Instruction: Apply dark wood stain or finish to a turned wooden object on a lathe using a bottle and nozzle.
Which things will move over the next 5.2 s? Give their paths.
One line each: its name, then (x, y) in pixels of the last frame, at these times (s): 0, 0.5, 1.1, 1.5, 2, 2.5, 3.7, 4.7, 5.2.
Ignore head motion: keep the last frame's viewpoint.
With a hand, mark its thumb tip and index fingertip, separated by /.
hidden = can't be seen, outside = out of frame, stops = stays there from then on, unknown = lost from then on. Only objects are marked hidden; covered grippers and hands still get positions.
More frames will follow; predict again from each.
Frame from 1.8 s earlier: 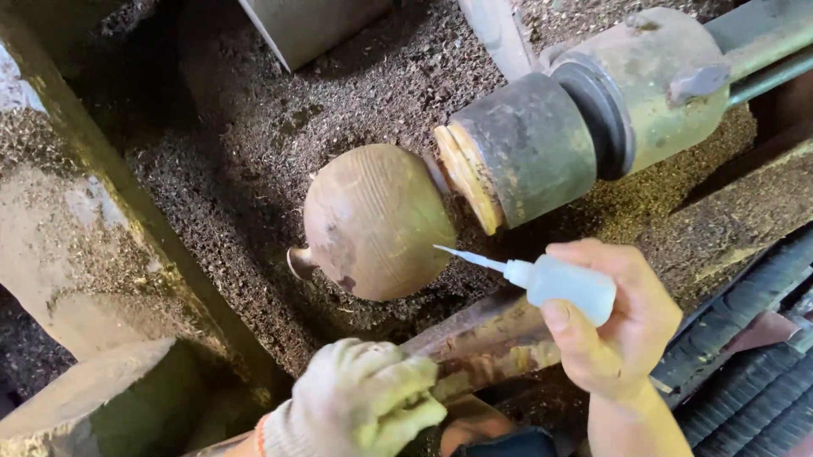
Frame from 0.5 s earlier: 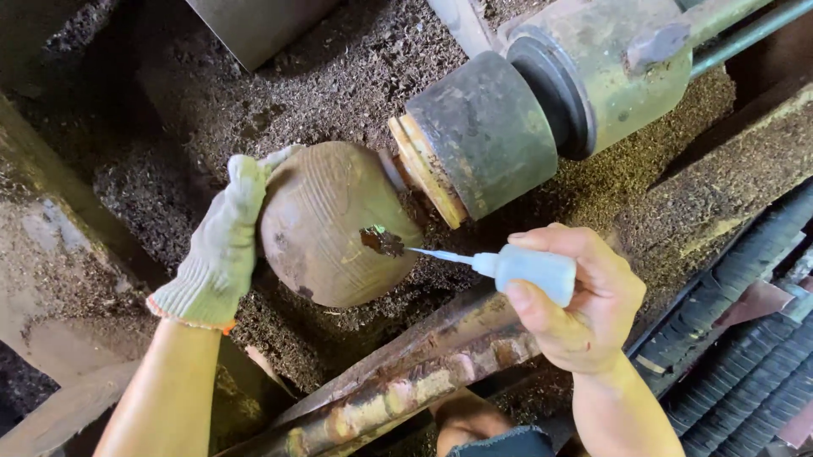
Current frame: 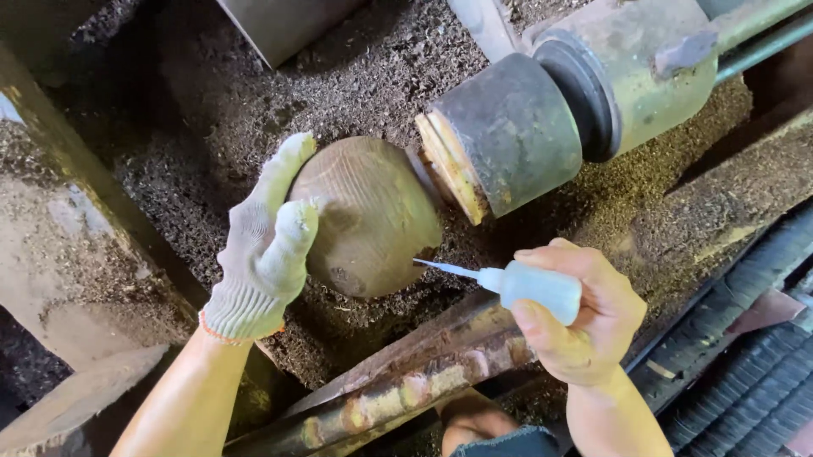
small plastic squeeze bottle with nozzle: (537, 291) (536, 246) (550, 264) (540, 283) (539, 243) (541, 280) (590, 273) (551, 290) (535, 282)
left hand: (309, 206)/(301, 142) (282, 165)/(290, 128) (277, 158)/(313, 153) (309, 194)/(309, 150) (304, 190)/(307, 152) (301, 189)/(307, 153) (277, 99)/(289, 129) (404, 293)/(316, 227) (398, 285)/(316, 230)
right hand: (520, 301)/(530, 257) (522, 254)/(532, 223) (534, 272)/(541, 240) (522, 296)/(529, 247) (518, 254)/(530, 215) (521, 294)/(534, 242) (599, 301)/(608, 252) (561, 316)/(576, 266) (518, 301)/(546, 260)

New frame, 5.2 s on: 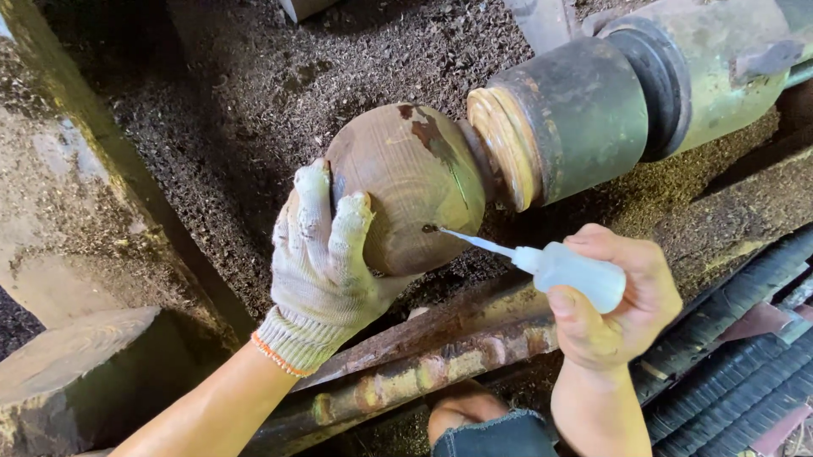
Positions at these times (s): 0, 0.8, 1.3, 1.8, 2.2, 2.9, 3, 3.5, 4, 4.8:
small plastic squeeze bottle with nozzle: (575, 275) (582, 276) (605, 277) (306, 325) (101, 218) (139, 223) (143, 221) (149, 227) (135, 217) (157, 228)
round turned wooden vase: (404, 190) (405, 189) (416, 193) (377, 191) stops
left hand: (419, 269)/(361, 196) (415, 274)/(361, 190) (419, 299)/(348, 159) (319, 346)/(321, 283) (136, 221)/(95, 177) (167, 227)/(131, 177) (175, 231)/(135, 181) (176, 234)/(145, 180) (168, 234)/(131, 176) (187, 243)/(152, 189)
right hand: (559, 292)/(586, 254) (565, 290)/(591, 254) (603, 307)/(640, 249) (349, 379)/(349, 353) (428, 308)/(384, 268) (334, 421)/(311, 382) (314, 354)/(295, 341) (375, 182)/(378, 132) (319, 121)/(349, 118) (309, 138)/(337, 141)

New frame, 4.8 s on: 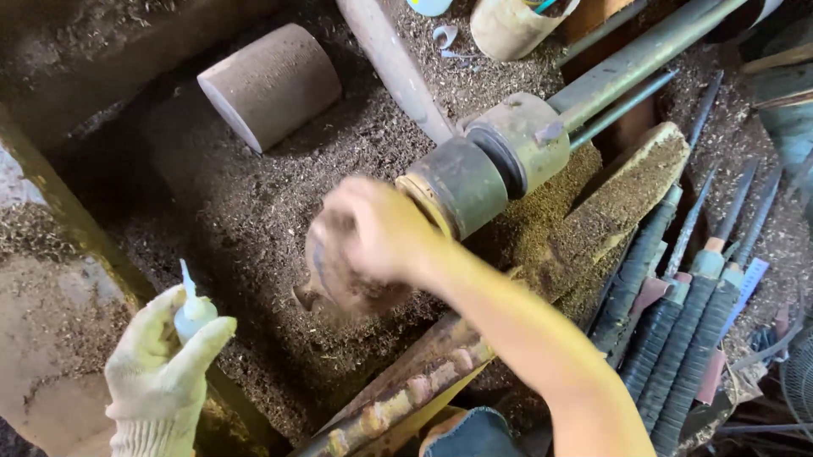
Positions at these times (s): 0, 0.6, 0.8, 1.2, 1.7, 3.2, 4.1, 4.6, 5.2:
small plastic squeeze bottle with nozzle: (196, 319) (182, 319) (181, 322) (232, 348) (343, 314) (338, 326) (252, 341) (273, 366) (265, 370)
round turned wooden vase: (356, 260) (356, 260) (356, 260) (356, 260) (356, 260) (366, 235) (405, 237) (421, 220) (357, 246)
cylindrical metal lathe chuck: (459, 185) (459, 185) (459, 185) (459, 185) (459, 185) (465, 165) (501, 169) (507, 155) (439, 175)
left hand: (224, 323)/(184, 290) (211, 325)/(175, 294) (210, 325)/(172, 295) (264, 353)/(219, 309) (377, 301)/(338, 269) (377, 317)/(340, 289) (285, 341)/(244, 307) (305, 370)/(269, 337) (297, 370)/(263, 341)
right hand: (313, 225)/(327, 224) (342, 274)/(335, 246) (350, 358)/(332, 341) (354, 329)/(339, 293) (458, 323)/(457, 308) (428, 156)/(423, 152) (430, 157)/(441, 144) (438, 125)/(449, 120) (412, 167)/(416, 157)

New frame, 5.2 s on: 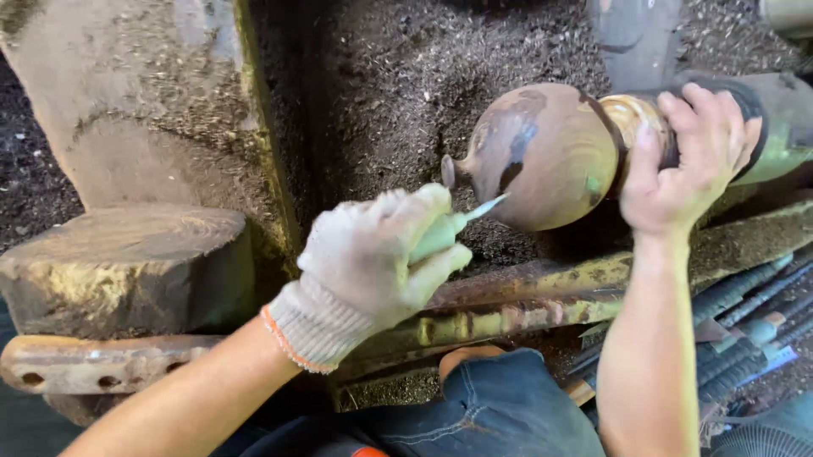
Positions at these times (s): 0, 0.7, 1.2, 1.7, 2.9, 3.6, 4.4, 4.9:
small plastic squeeze bottle with nozzle: (432, 236) (398, 171) (422, 187) (424, 188) (427, 185) (408, 107) (349, 52) (345, 65)
round turned wooden vase: (542, 157) (557, 164) (556, 161) (561, 160) (562, 161) (567, 150) stops
cylindrical metal lathe chuck: (692, 133) (699, 137) (696, 128) (698, 125) (702, 128) (727, 125) stops
left hand: (469, 255)/(446, 206) (426, 196)/(415, 137) (447, 210)/(440, 156) (447, 212)/(440, 155) (449, 203)/(438, 156) (436, 135)/(415, 58) (381, 88)/outside (379, 100)/outside
right hand: (661, 107)/(669, 99) (636, 115)/(640, 108) (662, 141)/(673, 119) (669, 141)/(680, 119) (673, 137)/(683, 115) (457, 286)/(457, 279) (402, 244)/(387, 211) (489, 183)/(475, 133)

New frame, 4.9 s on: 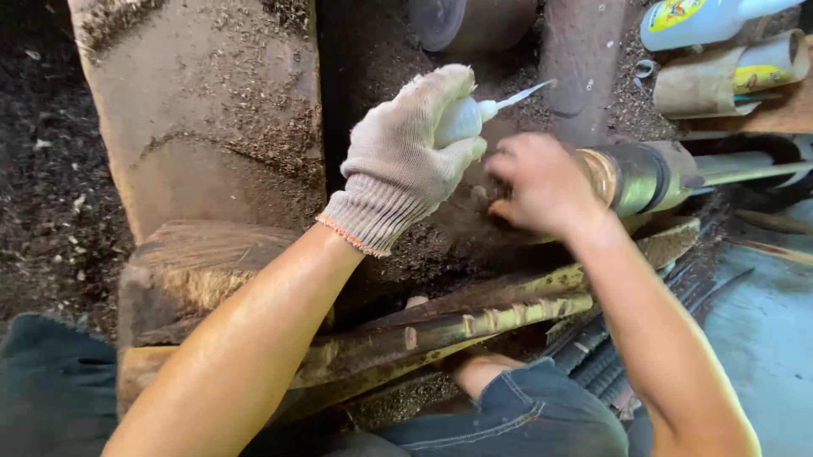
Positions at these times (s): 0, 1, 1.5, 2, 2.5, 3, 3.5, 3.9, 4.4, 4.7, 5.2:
small plastic squeeze bottle with nozzle: (459, 121) (473, 137) (473, 142) (485, 160) (493, 206) (494, 202) (497, 196) (496, 198) (473, 184) (449, 173) (438, 178)
left hand: (479, 146)/(462, 73) (494, 161)/(477, 88) (497, 167)/(485, 100) (516, 174)/(503, 121) (508, 227)/(507, 189) (510, 223)/(507, 190) (511, 220)/(503, 182) (510, 215)/(498, 186) (491, 200)/(477, 176) (472, 198)/(461, 153) (461, 204)/(446, 164)
right hand: (498, 207)/(492, 170) (492, 219)/(495, 180) (562, 199)/(616, 159) (490, 300)/(489, 275) (485, 384)/(491, 336) (528, 352)/(541, 296) (544, 246)/(587, 153) (543, 242)/(587, 154) (543, 244)/(583, 152) stops

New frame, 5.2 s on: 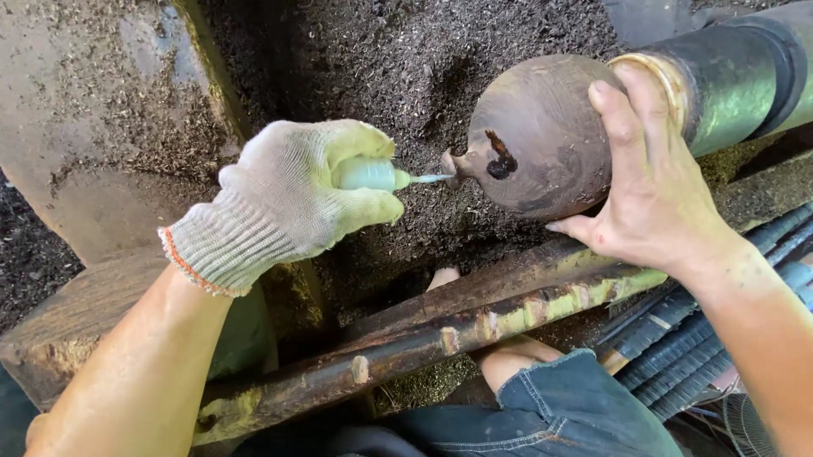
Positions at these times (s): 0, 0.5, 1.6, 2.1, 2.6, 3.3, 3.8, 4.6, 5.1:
small plastic squeeze bottle with nozzle: (366, 175) (370, 167) (362, 155) (369, 178) (369, 176) (466, 232) (456, 225) (387, 171) (417, 224)
round turned wooden vase: (546, 136) (556, 136) (563, 141) (549, 135) (548, 149) (531, 138) (526, 135) (539, 132) (557, 140)
cylindrical metal lathe chuck: (718, 89) (718, 89) (718, 89) (718, 89) (718, 89) (714, 103) (705, 101) (711, 91) (727, 98)
left hand: (397, 210)/(385, 149) (399, 204)/(390, 140) (387, 197)/(381, 126) (399, 214)/(396, 146) (402, 208)/(392, 139) (497, 257)/(490, 194) (485, 248)/(475, 181) (437, 197)/(408, 137) (448, 250)/(438, 182)
right hand: (563, 223)/(599, 91) (539, 199)/(615, 141) (544, 60)/(544, 59) (581, 62)/(581, 39) (532, 57)/(522, 63) (691, 80)/(693, 61) (617, 33)/(640, 32) (637, 26)/(646, 28) (712, 92)/(724, 62)

